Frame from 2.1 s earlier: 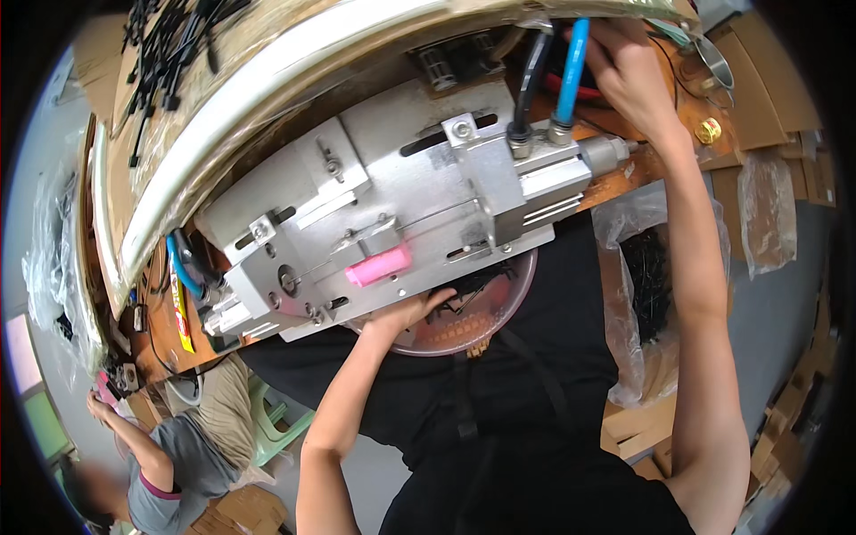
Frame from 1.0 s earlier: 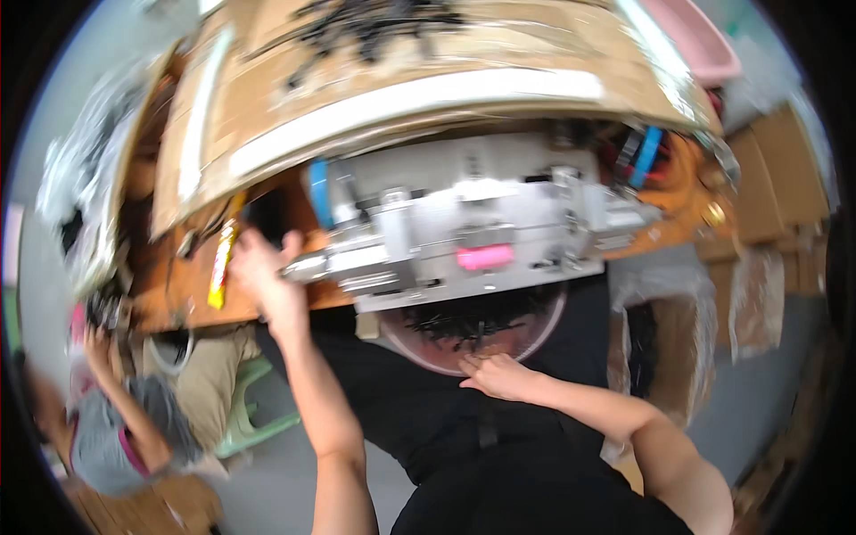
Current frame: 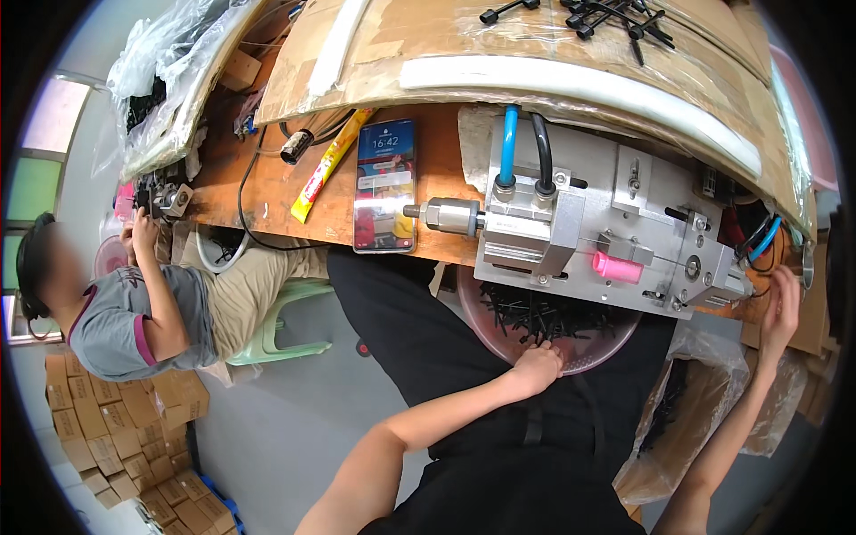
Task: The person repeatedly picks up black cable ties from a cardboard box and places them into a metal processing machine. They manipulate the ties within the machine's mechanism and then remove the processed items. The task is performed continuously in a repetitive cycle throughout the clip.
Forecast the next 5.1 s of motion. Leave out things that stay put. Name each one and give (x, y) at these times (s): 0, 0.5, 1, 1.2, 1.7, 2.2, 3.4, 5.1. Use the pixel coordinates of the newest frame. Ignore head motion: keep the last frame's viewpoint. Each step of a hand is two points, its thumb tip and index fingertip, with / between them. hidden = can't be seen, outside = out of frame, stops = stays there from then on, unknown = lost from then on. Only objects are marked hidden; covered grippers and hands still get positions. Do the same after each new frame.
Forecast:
black cable tie: hidden hidden hidden hidden outside hidden (627, 226) hidden
left hand: (557, 376)/(557, 359) (563, 367)/(565, 359) (339, 237)/(329, 224) (433, 64)/(440, 40) outside outside (593, 304)/(647, 234) (577, 322)/(625, 260)
right hand: (777, 284)/(779, 273) (790, 245)/(792, 228) (809, 261)/(810, 238) (770, 121)/(763, 95) (678, 57)/(654, 30) unknown

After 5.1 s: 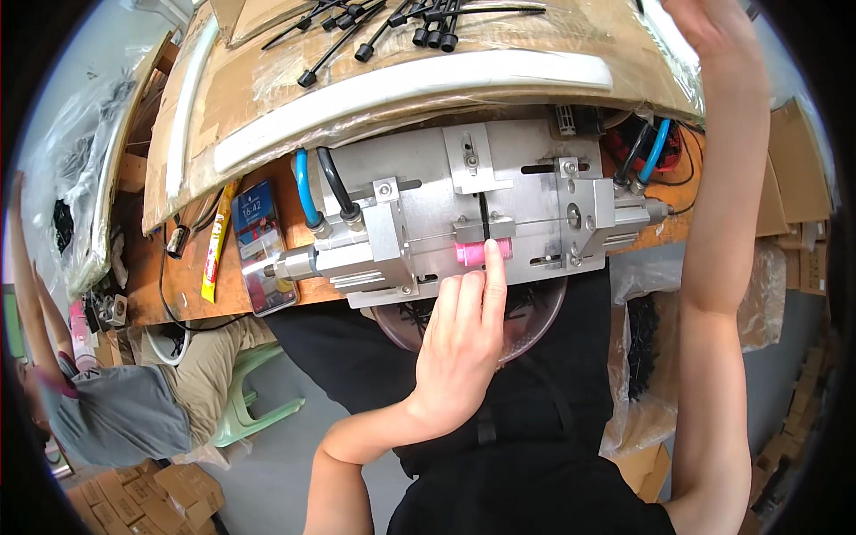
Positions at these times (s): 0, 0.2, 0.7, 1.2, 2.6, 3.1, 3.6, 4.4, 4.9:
black cable tie: (484, 221) (483, 222) (487, 245) hidden hidden hidden hidden hidden hidden
black cable tie: hidden (621, 40) (591, 12) (678, 35) (484, 260) hidden hidden hidden hidden
black cable tie: hidden hidden hidden hidden (443, 196) (488, 223) hidden hidden hidden
black cable tie: hidden hidden hidden hidden hidden (641, 21) (487, 240) (476, 249) hidden
black cable tie: hidden hidden hidden hidden hidden hidden (422, 24) (349, 140) (488, 220)
left hand: (475, 314)/(491, 239) (478, 311)/(494, 234) (411, 3)/outside (480, 314)/(486, 254) (434, 309)/(449, 227) (480, 303)/(493, 238) (405, 48)/(404, 37) (401, 264)/(382, 165) (487, 308)/(495, 241)

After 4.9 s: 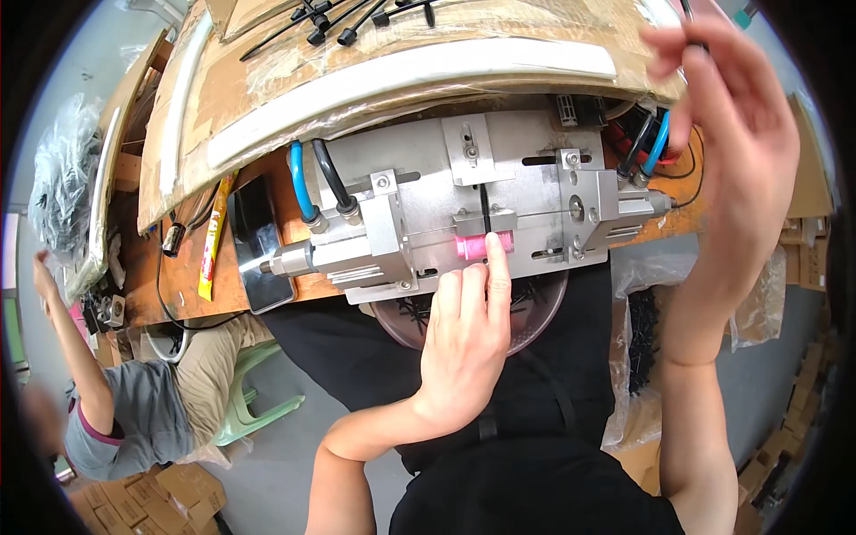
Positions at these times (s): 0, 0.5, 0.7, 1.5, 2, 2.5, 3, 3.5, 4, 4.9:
black cable tie: (689, 16) (484, 239) (487, 235) hidden hidden hidden hidden hidden hidden hidden
black cable tie: hidden hidden (386, 7) (486, 214) hidden hidden hidden hidden hidden hidden
black cable tie: hidden hidden hidden (617, 5) (484, 233) hidden hidden hidden hidden hidden
black cable tie: hidden hidden hidden hidden (387, 23) (483, 221) (481, 218) hidden hidden hidden
black cable tie: hidden hidden hidden hidden hidden hidden hidden outside (478, 219) hidden
black cable tie: hidden hidden hidden hidden hidden hidden hidden outside (642, 2) (486, 232)
left hand: (486, 302)/(493, 235) (377, 26)/(396, 6) (389, 46)/outside (477, 290)/(489, 220) (379, 67)/(382, 41) (481, 313)/(487, 243) (468, 288)/(482, 204) outside (473, 313)/(485, 245) (309, 33)/(299, 16)
right hand: (687, 65)/(679, 30) (495, 303)/(491, 251) (501, 300)/(488, 246) (630, 15)/(611, 2) (495, 298)/(490, 252) (549, 286)/(569, 223) (567, 229)/(580, 161) outside (707, 19)/(676, 3) (497, 301)/(489, 242)

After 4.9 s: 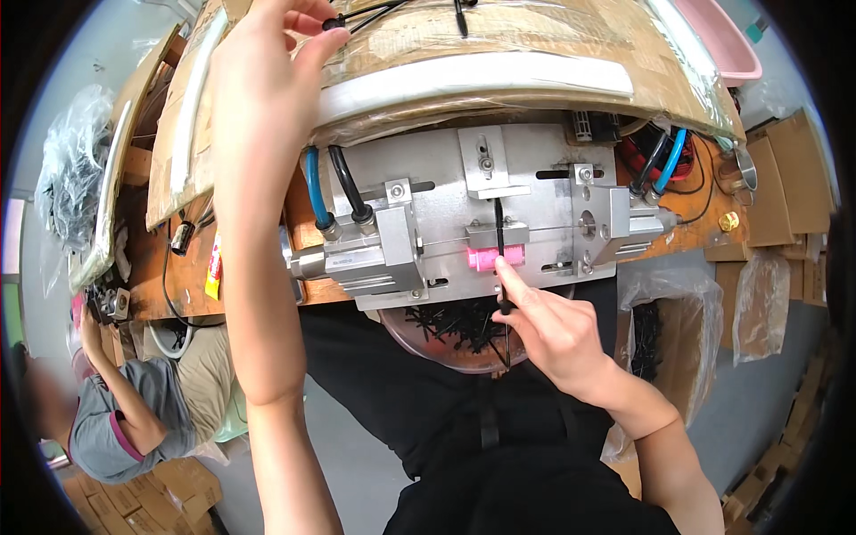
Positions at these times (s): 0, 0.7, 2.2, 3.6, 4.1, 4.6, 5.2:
black cable tie: (366, 11) (498, 227) hidden hidden hidden hidden hidden
black cable tie: hidden hidden outside (506, 243) hidden hidden hidden
black cable tie: hidden hidden (391, 16) (398, 29) (501, 232) (510, 263) hidden
black cable tie: (460, 17) (460, 17) (460, 17) (460, 17) (501, 123) (533, 257) (503, 265)
left hand: (332, 35)/(321, 16) (488, 319)/(502, 249) (309, 55)/outside (327, 74)/(372, 17) (497, 315)/(505, 254) (326, 29)/outside (422, 268)/(433, 181)
right hand: (508, 311)/(503, 253) outside outside (512, 315)/(505, 257) outside (529, 320)/(534, 272) (478, 36)/(462, 7)

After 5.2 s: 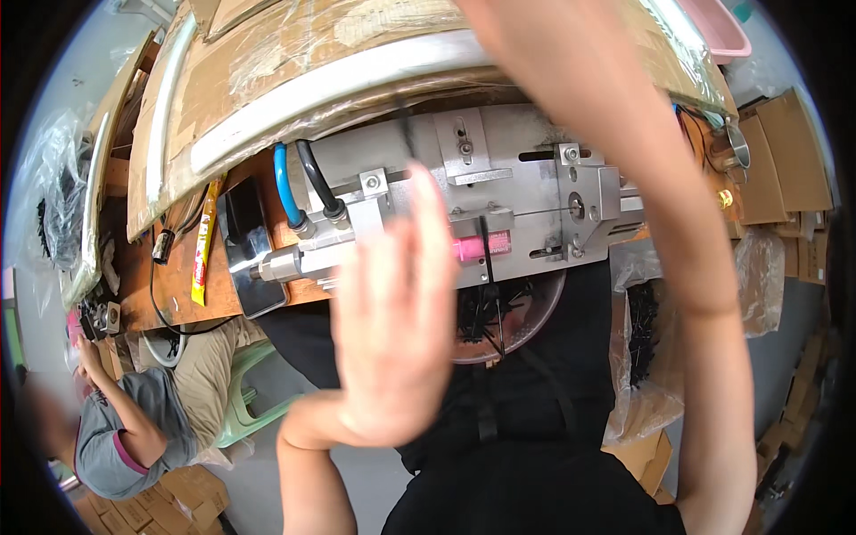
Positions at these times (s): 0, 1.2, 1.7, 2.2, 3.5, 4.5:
left hand: (402, 260)/(407, 168) (436, 306)/(407, 229) outside outside outside outside
right hand: (452, 14)/outside (490, 302)/(483, 245) outside outside outside outside

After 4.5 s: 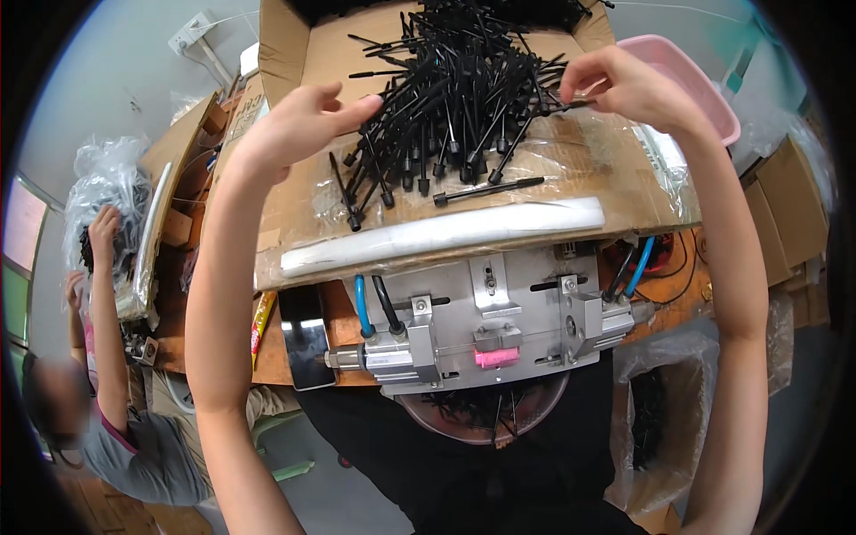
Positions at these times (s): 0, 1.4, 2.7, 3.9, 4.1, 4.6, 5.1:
black cable tie: (559, 107) (721, 151) hidden hidden hidden hidden hidden
black cable tie: hidden hidden hidden (461, 245) (495, 334) hidden hidden
left hand: (374, 102)/(330, 91) (490, 399)/(501, 347) (488, 404)/(504, 358) (450, 371)/(461, 302) (487, 405)/(497, 356) (487, 360)/(508, 306) (466, 131)/(468, 119)
right hand: (587, 105)/(571, 96) (756, 195)/(724, 160) (599, 138)/(606, 111) (507, 401)/(508, 353) (552, 378)/(566, 332) (589, 298)/(592, 265) (555, 114)/(540, 109)

